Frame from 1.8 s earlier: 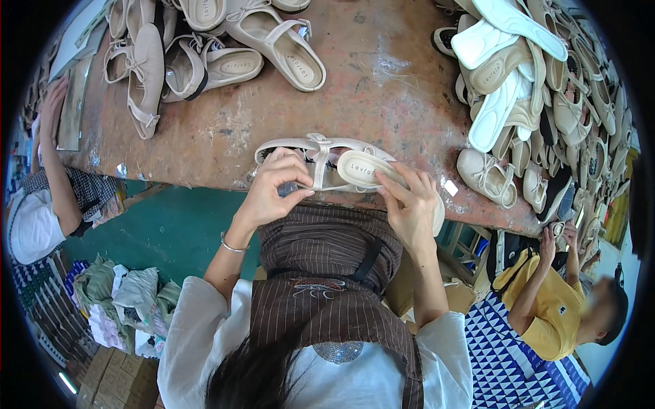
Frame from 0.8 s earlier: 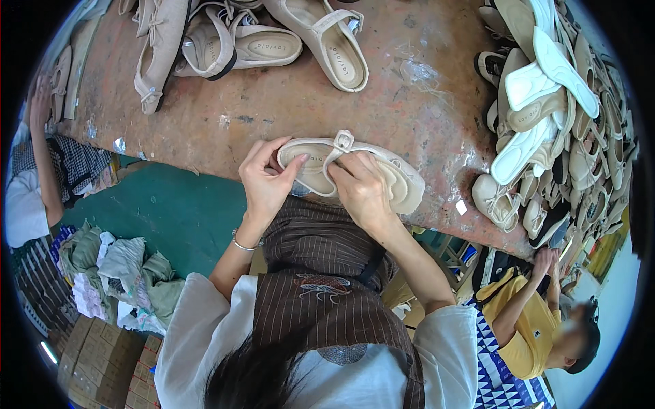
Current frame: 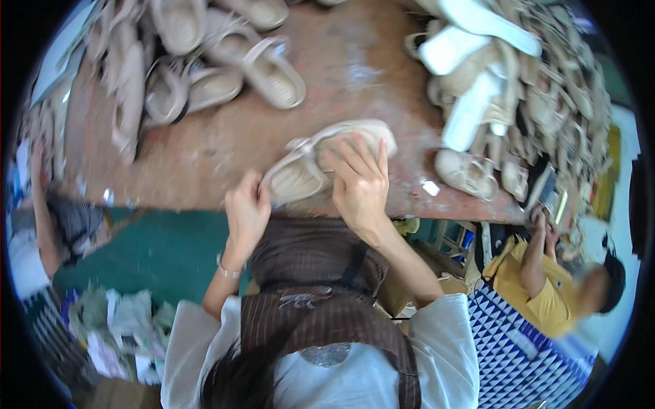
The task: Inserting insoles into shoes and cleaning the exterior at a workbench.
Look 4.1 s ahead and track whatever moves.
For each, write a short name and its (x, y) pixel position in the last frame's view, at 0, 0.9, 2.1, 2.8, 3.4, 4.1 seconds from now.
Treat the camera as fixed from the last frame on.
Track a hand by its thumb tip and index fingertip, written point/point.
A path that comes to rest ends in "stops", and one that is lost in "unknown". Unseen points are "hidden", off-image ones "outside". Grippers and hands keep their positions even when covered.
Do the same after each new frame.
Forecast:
beige strap shoe with bow: (327, 162) (338, 143) (347, 145) (349, 142) (315, 139) outside
tan insole with white underside: (330, 162) hidden hidden (348, 147) (312, 141) hidden
beige strap shoe with bow: (467, 174) (467, 174) (467, 174) (455, 174) (374, 178) hidden
tan insole with white underside: (491, 24) (491, 24) (491, 24) (491, 24) (491, 24) (496, 49)
left hand: (265, 182)/(264, 184) (338, 218)/(343, 194) (339, 218)/(339, 195) (376, 189)/(368, 149) (308, 178)/(322, 162) unknown
right hand: (339, 172)/(335, 147) (326, 172)/(328, 142) (340, 154)/(349, 138) (460, 197)/(467, 185) (410, 161)/(397, 144) (484, 86)/(505, 62)

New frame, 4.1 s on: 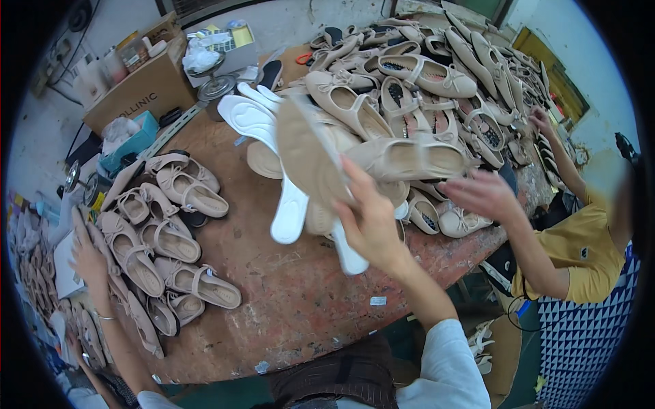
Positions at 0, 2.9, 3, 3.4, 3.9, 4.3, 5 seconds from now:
beige strap shoe with bow: hidden (274, 341) (273, 342) (272, 341) (274, 342) (282, 338) (276, 325)
tan insole with white underside: (317, 164) (287, 340) (285, 341) (277, 343) (279, 343) (285, 339) (278, 324)
left hand: (82, 252)/(73, 234) (253, 350)/(233, 339) (253, 350)/(233, 339) (251, 344)/(236, 337) (243, 340)/(239, 337) (238, 337)/(237, 336) (218, 369)/(216, 366)
right hand: (334, 204)/(332, 166) (286, 347)/(278, 343) (284, 347)/(276, 343) (273, 345)/(264, 343) (275, 353)/(261, 345) (286, 352)/(276, 339) outside

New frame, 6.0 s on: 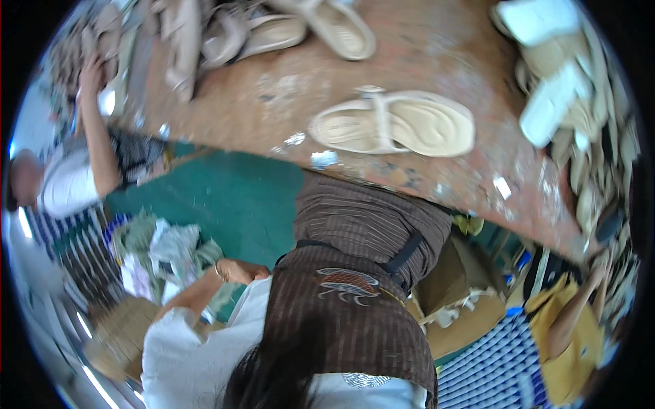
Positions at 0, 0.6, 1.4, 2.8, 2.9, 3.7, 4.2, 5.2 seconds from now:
beige strap shoe with bow: (392, 124) (392, 124) (392, 124) (418, 104) (421, 105) (412, 96) (416, 90) outside
tan insole with white underside: (397, 125) (397, 125) (397, 125) (426, 97) (426, 101) (424, 97) (422, 95) hidden
beige strap shoe with bow: hidden hidden hidden (533, 140) (533, 140) (533, 140) (500, 135) outside
tan insole with white underside: (540, 18) (540, 18) (540, 18) (540, 18) (540, 18) (540, 18) (540, 18) (565, 21)
black cable: (332, 319) (253, 245) (254, 240) (254, 240) (254, 240) hidden hidden hidden
left hand: (254, 299)/(254, 295) (255, 234)/(260, 247) (285, 169)/(272, 160) (402, 191)/(408, 168) (400, 197)/(406, 176) (405, 191)/(410, 155) (463, 167)/(450, 92) (149, 5)/(123, 10)
right hand: (360, 297)/(357, 301) (371, 289)/(373, 291) (462, 219)/(463, 213) (416, 113)/(420, 95) (415, 132)/(430, 104) (409, 97)/(409, 98) (539, 156)/(543, 144) (535, 19)/outside

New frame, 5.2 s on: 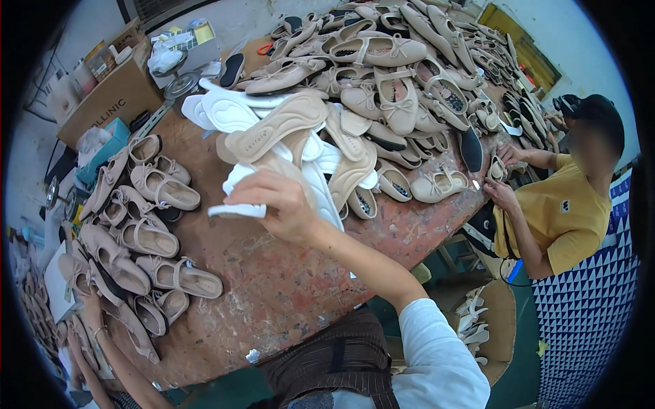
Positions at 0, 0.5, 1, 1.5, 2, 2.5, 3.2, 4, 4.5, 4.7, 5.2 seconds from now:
beige strap shoe with bow: (285, 76) (285, 76) (285, 76) (291, 75) (206, 325) (273, 307) (276, 303) (277, 304) (274, 294) (288, 292) (289, 281)
tan insole with white underside: (241, 210) (252, 267) (282, 296) (392, 261) (498, 312) (366, 322) (303, 296) (285, 305) (281, 291) (293, 289) (289, 279)
tan insole with white underside: hidden (283, 203) (228, 202) (222, 214) stops
tan insole with white underside: hidden (211, 183) (183, 163) (192, 167) stops
left hand: (89, 287)/(71, 288) (243, 212)/(273, 180) (192, 201)/(205, 183) (286, 82)/(282, 71) (203, 309)/(197, 300) (296, 318)/(279, 296) (253, 322)/(229, 310) (245, 311)/(244, 312) (244, 316)/(244, 320) (289, 332)/(283, 338) (320, 333)/(307, 313)
right hand: (247, 207)/(231, 200) (266, 275)/(246, 278) (293, 296)/(285, 291) (415, 262)/(381, 249) (509, 364)/(492, 327) (373, 289)/(332, 299) (308, 304)/(287, 300) (280, 317)/(257, 313) (291, 302)/(278, 294) (284, 257)/(283, 227) (289, 289)/(283, 281)

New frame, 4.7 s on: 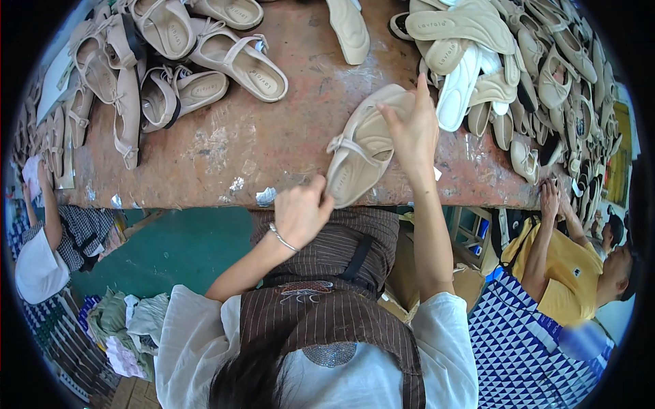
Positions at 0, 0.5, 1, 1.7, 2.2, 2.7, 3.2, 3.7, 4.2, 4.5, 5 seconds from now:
beige strap shoe with bow: (366, 145) (364, 136) (365, 135) (357, 130) (342, 101) (367, 102) hidden (123, 47) (101, 45) stops
tan insole with white underside: (368, 145) (365, 134) (371, 129) (357, 134) (337, 102) (369, 102) hidden hidden hidden hidden hidden
beige strap shoe with bow: hidden hidden (480, 123) (480, 123) (399, 159) (411, 160) (82, 43) hidden hidden hidden hidden
tan insole with white underside: (348, 28) (348, 28) (348, 28) (348, 28) (348, 28) (348, 28) (348, 28) (333, 23) outside (399, 45) (309, 55)
tan insole with white underside: outside outside outside outside outside outside outside outside (366, 64) (433, 116) (450, 182)
beige strap shoe with bow: (506, 126) (506, 126) (506, 126) (506, 126) (506, 126) (498, 125) (395, 175) (340, 167) stops
left hand: (326, 190)/(315, 193) (353, 211)/(354, 181) (354, 209)/(356, 183) (370, 189)/(356, 150) (377, 164)/(340, 126) (398, 150)/(369, 118) unknown
right hand: (388, 107)/(410, 79) (360, 144)/(360, 132) (354, 164)/(366, 133) (440, 153)/(442, 131) (405, 188)/(393, 153) (487, 135)/(494, 137) (357, 181)/(359, 182) (324, 17)/outside (365, 40)/(349, 36) (453, 91)/(431, 82) (462, 172)/(446, 154)

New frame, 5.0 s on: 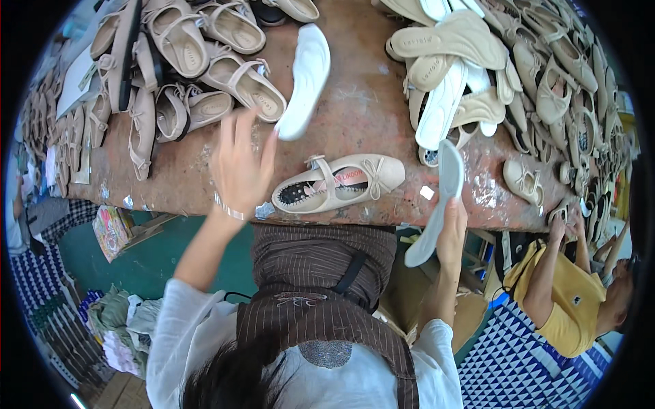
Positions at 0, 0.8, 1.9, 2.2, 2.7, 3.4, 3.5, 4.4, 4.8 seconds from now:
tan insole with white underside: (304, 82) (306, 80) (306, 80) (306, 80) (306, 80) (306, 80) (306, 80) (306, 80) (308, 95)
tan insole with white underside: (438, 204) (338, 180) (343, 162) (330, 189) (337, 151) hidden hidden (113, 27) hidden
beige strap shoe with bow: (339, 184) (334, 177) (341, 163) (336, 154) (340, 150) (339, 145) (340, 146) (114, 19) (128, 23)
beige strap shoe with bow: hidden hidden hidden hidden hidden (490, 106) (490, 106) (202, 12) (163, 58)
left hand: (277, 134)/(260, 111) (297, 174)/(282, 153) (303, 212)/(296, 213) (343, 235)/(342, 208) (337, 230)/(339, 203) (330, 220)/(335, 196) (331, 220)/(336, 194) (158, 13)/(107, 17) (160, 20)/(144, 25)
right hand: (452, 194)/(439, 176) (326, 181)/(318, 173) (373, 129)/(390, 111) (346, 193)/(348, 181) (338, 170)/(337, 150) (336, 145)/(340, 142) (337, 146)/(341, 144) (246, 79)/(227, 61) (309, 109)/(300, 99)

